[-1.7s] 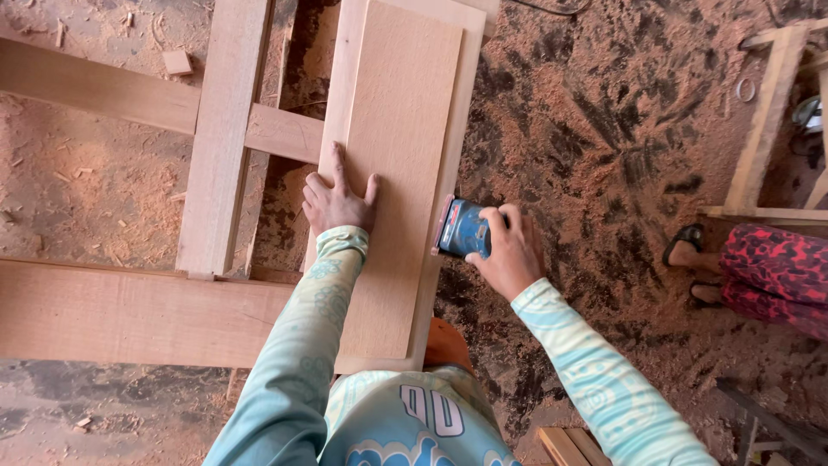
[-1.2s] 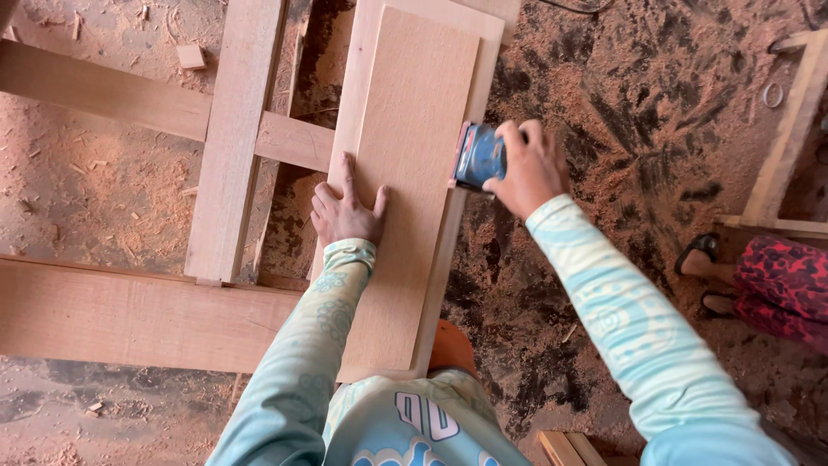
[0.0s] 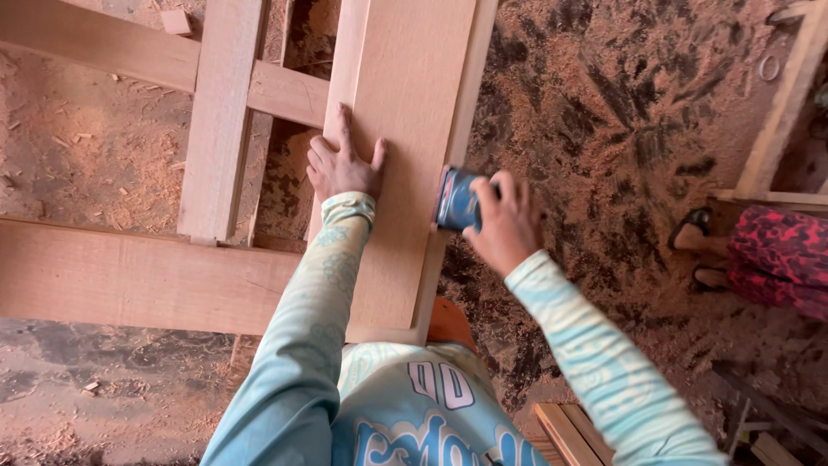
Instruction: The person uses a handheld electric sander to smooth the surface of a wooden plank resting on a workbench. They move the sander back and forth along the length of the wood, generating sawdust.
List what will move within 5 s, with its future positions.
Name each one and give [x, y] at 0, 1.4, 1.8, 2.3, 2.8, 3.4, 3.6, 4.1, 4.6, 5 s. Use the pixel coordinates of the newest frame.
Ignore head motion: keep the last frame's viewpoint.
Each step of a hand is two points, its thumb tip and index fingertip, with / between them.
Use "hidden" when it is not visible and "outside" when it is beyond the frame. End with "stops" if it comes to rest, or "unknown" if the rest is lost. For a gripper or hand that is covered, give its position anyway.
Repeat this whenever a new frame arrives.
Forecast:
blue electric palm sander: [463, 202] [487, 73] [502, 12] [468, 173] [433, 338] [449, 264] [454, 224] [493, 74] [502, 14] [477, 119]
right hand: [471, 233]/[477, 191] [493, 105]/[507, 44] [509, 24]/outside [476, 204]/[484, 160] [433, 370]/[446, 337] [451, 294]/[457, 256] [460, 254]/[467, 214] [500, 105]/[513, 47] [513, 8]/outside [489, 152]/[499, 101]

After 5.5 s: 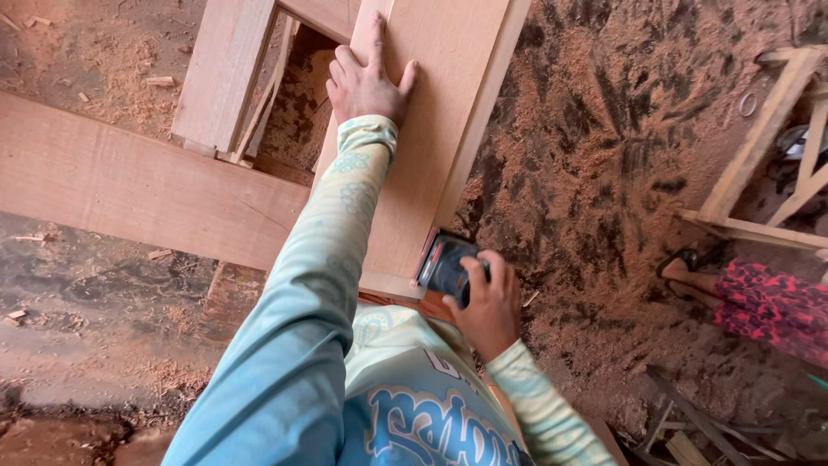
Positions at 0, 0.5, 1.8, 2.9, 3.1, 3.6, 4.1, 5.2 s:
blue electric palm sander: [450, 267] [456, 248] outside [466, 229] [482, 172] outside outside [467, 218]
left hand: [413, 66]/[371, 11] [410, 67]/[368, 14] [423, 56]/outside [418, 72]/[376, 18] [420, 70]/[379, 17] [424, 70]/[386, 15] [428, 63]/[389, 8] [416, 70]/[376, 17]
right hand: [446, 300]/[466, 263] [455, 279]/[475, 241] outside [468, 261]/[484, 223] [486, 204]/[501, 160] [546, 23]/outside [554, 4]/outside [468, 247]/[482, 208]

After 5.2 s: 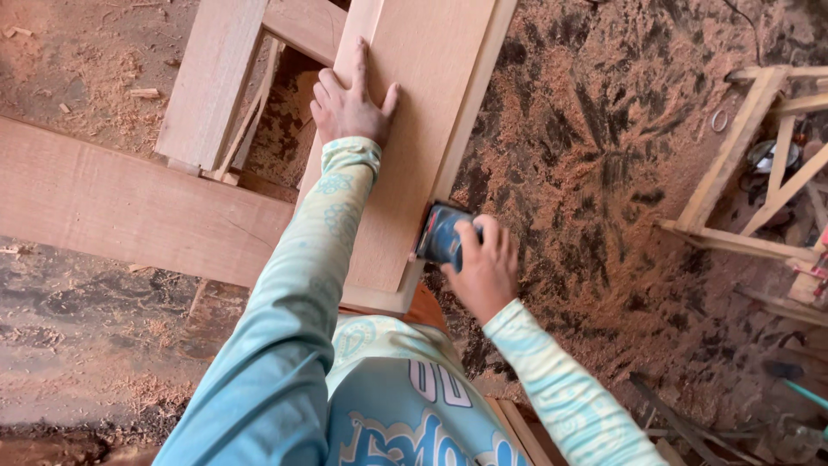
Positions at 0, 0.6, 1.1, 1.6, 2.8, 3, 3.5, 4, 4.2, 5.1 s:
blue electric palm sander: [446, 237] [521, 4] outside [445, 269] outside outside [489, 120] [419, 301] [426, 281] [510, 10]
left hand: [395, 90]/[356, 37] [400, 87]/[363, 33] [404, 80]/[367, 24] [405, 81]/[366, 26] [398, 79]/[360, 27] [401, 79]/[362, 28] [403, 76]/[365, 22] [402, 73]/[365, 17] [396, 76]/[358, 21] [400, 68]/[369, 11]
right hand: [448, 267]/[462, 228] [524, 33]/outside [528, 29]/outside [446, 301]/[458, 264] [530, 7]/outside outside [495, 152]/[516, 103] [418, 331]/[434, 295] [422, 311]/[435, 275] [512, 41]/outside

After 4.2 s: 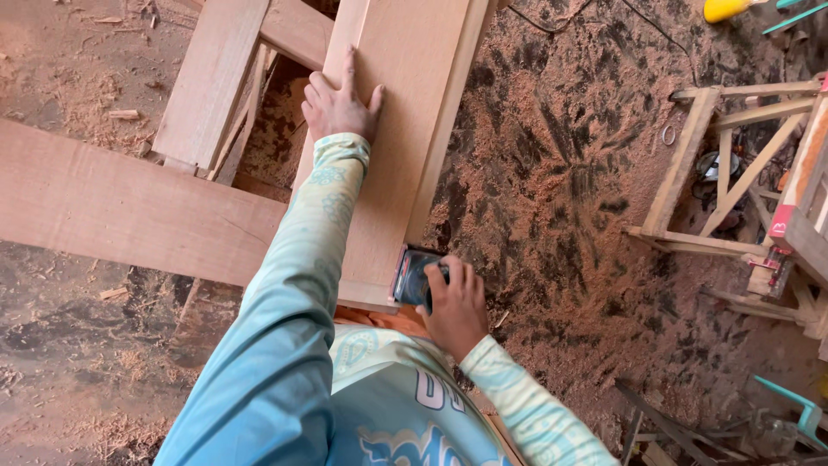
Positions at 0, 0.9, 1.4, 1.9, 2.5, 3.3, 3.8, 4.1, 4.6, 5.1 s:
blue electric palm sander: [422, 278] [477, 38] outside [459, 197] [481, 270] [488, 260] [492, 255] [478, 258] [474, 260] [489, 298]
raised wooden door panel: [400, 101] [400, 101] [400, 101] [400, 101] [410, 104] [403, 78] [272, 51] [278, 22] [315, 44] [402, 84]
left hand: [381, 92]/[347, 43] [385, 86]/[356, 37] [383, 82]/[349, 39] [384, 116]/[352, 74] [341, 150]/[317, 134] [322, 117]/[311, 122] [179, 94]/[159, 86] [168, 66]/[135, 45] [283, 127]/[273, 105] [466, 191]/[469, 152]
right hand: [419, 309]/[430, 270] [481, 63]/[495, 13] outside [456, 224]/[470, 183] [476, 278]/[509, 254] unknown

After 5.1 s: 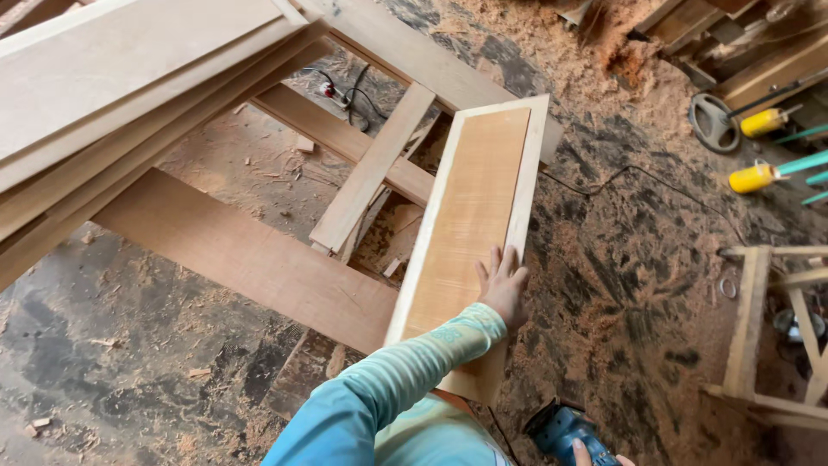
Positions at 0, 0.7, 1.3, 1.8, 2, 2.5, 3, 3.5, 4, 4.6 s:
blue electric palm sander: [571, 438] [570, 436] [557, 387] [547, 386] [558, 391] [513, 370] [504, 344] [523, 255] [546, 173] [538, 192]
left hand: [526, 306]/[526, 274] [506, 323]/[510, 286] [426, 325]/[421, 294] [415, 310]/[407, 285] [415, 312]/[409, 287] [427, 275]/[411, 243] [450, 246]/[412, 223] [454, 240]/[417, 214] stops
right hand: [584, 419]/[624, 437] [577, 439]/[614, 448] [568, 398]/[601, 385] [561, 393]/[587, 382] [570, 396]/[598, 390] [516, 381]/[540, 350] [504, 364]/[512, 330] [526, 268]/[537, 242] [552, 176]/[563, 156] [544, 204]/[554, 178]

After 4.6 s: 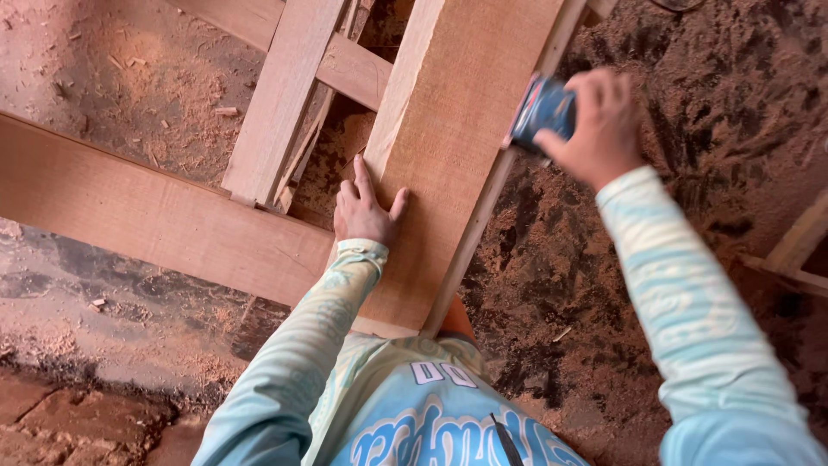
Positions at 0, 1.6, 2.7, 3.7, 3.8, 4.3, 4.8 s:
blue electric palm sander: [543, 115] [508, 180] [567, 30] [450, 321] [451, 323] [465, 287] [451, 317]
right hand: [547, 136]/[574, 94] [509, 208]/[534, 169] [567, 52]/[600, 10] [442, 347]/[460, 324] [442, 351]/[459, 326] [461, 319]/[477, 292] [447, 342]/[462, 315]

